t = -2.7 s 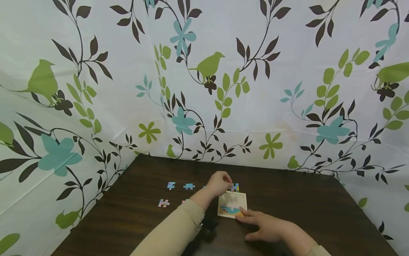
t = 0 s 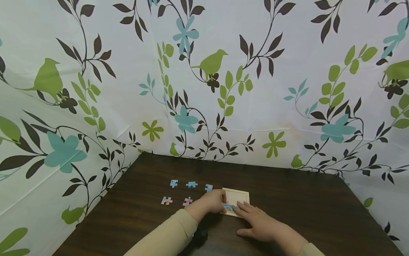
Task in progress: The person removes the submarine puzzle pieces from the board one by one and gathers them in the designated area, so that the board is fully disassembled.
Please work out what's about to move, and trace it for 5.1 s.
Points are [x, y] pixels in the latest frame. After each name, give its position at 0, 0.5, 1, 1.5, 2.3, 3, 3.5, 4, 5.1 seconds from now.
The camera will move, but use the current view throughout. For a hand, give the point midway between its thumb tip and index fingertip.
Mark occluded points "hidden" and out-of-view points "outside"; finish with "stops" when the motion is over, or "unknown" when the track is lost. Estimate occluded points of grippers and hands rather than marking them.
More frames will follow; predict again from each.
orange and blue corner puzzle piece: [227, 208] [228, 207] [225, 200] [187, 203] [156, 223] stops
teal and yellow edge puzzle piece: [233, 209] [233, 209] [233, 209] [233, 209] [233, 209] [233, 209] [235, 209] [236, 210] [211, 203]
left hand: [224, 211] [223, 210] [223, 200] [184, 202] [157, 219] [233, 212] [231, 213] [232, 212] [206, 202]

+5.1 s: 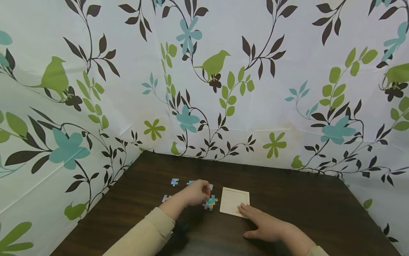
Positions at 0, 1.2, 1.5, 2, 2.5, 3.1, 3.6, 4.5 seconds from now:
teal and yellow edge puzzle piece: [212, 201] [180, 225] stops
yellow-orange corner puzzle piece: [241, 210] [241, 210] [241, 210] [241, 210] [241, 210] [242, 209] [230, 205] [204, 224]
left hand: [206, 200] [176, 222] [181, 218] [233, 208] [238, 214] [237, 209] [228, 204] [198, 223]

